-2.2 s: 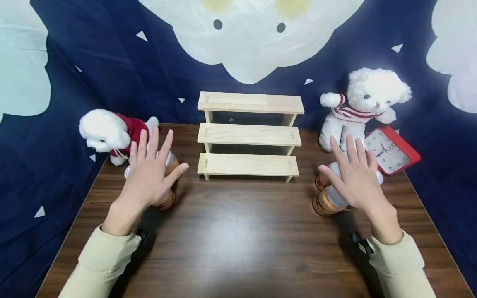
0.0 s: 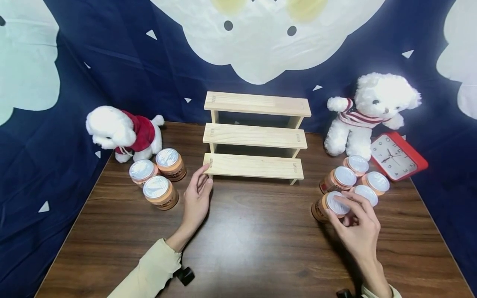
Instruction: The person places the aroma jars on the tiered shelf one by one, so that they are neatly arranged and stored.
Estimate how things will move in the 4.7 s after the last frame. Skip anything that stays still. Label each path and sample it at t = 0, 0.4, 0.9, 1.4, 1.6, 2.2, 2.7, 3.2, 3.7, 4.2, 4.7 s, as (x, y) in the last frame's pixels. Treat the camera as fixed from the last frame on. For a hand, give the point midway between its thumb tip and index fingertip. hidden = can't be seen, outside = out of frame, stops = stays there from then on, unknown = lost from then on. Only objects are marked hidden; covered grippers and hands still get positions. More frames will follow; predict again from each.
orange aroma jar with silver lid: (329, 207) (326, 206) (325, 206) (317, 192) (313, 180) (291, 154) (273, 132) (251, 106) (236, 94) (233, 91) (227, 86)
right hand: (329, 205) (325, 205) (326, 204) (317, 191) (314, 178) (289, 148) (269, 118) (244, 92) (227, 80) (224, 78) (218, 76)

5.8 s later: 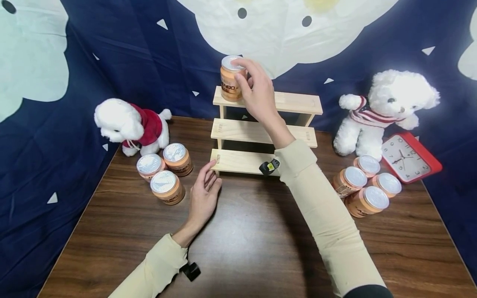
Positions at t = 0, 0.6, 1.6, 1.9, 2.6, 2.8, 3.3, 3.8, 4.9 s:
right hand: (228, 67) (234, 71) (271, 107) (289, 122) (326, 156) (335, 164) (359, 176) (374, 186) (369, 200)

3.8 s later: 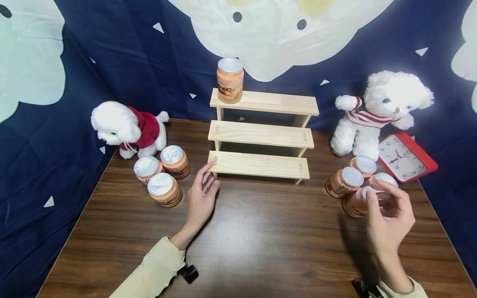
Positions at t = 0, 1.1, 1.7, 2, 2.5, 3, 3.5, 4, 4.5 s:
orange aroma jar with silver lid: (360, 203) (363, 202) (362, 202) (363, 203) (371, 206) (370, 201) (361, 189) (340, 174) (317, 155)
right hand: (370, 186) (366, 200) (367, 199) (369, 199) (378, 200) (377, 194) (368, 182) (346, 166) (323, 146)

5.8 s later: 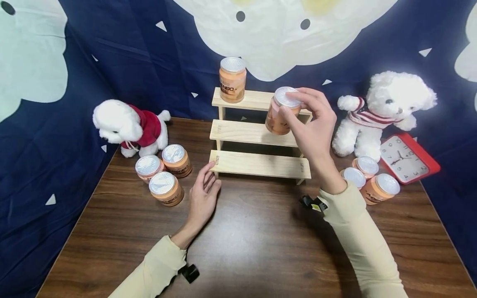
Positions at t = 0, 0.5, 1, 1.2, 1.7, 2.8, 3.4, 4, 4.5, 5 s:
orange aroma jar with silver lid: (282, 111) (278, 99) (271, 95) (270, 92) (269, 88) stops
right hand: (280, 100) (274, 86) (265, 82) (262, 80) (260, 74) (259, 72) (269, 77) (277, 91) (285, 113) (303, 130)

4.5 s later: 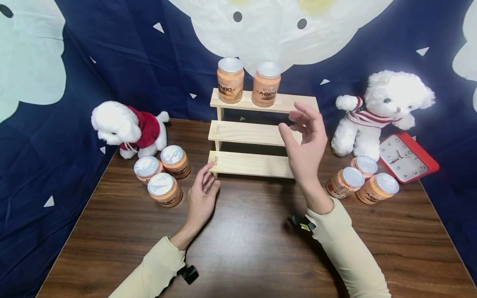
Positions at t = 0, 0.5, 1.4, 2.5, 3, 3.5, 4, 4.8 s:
right hand: (283, 113) (300, 130) (336, 159) (378, 176) (385, 178) (376, 180) (377, 182) (388, 184)

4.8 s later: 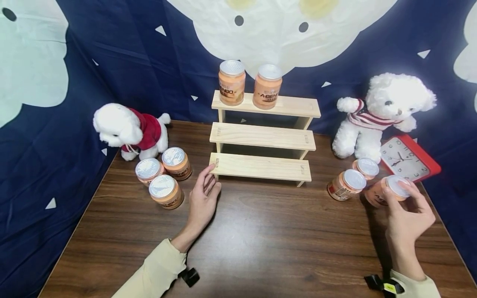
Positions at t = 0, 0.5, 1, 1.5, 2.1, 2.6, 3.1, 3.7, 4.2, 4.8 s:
orange aroma jar with silver lid: (387, 192) (401, 193) (399, 191) (381, 174) (353, 155) (339, 135) (328, 117) (318, 102) (310, 97) (306, 92)
right hand: (389, 186) (404, 188) (403, 185) (381, 169) (354, 147) (337, 124) (323, 104) (312, 89) (304, 84) (299, 78)

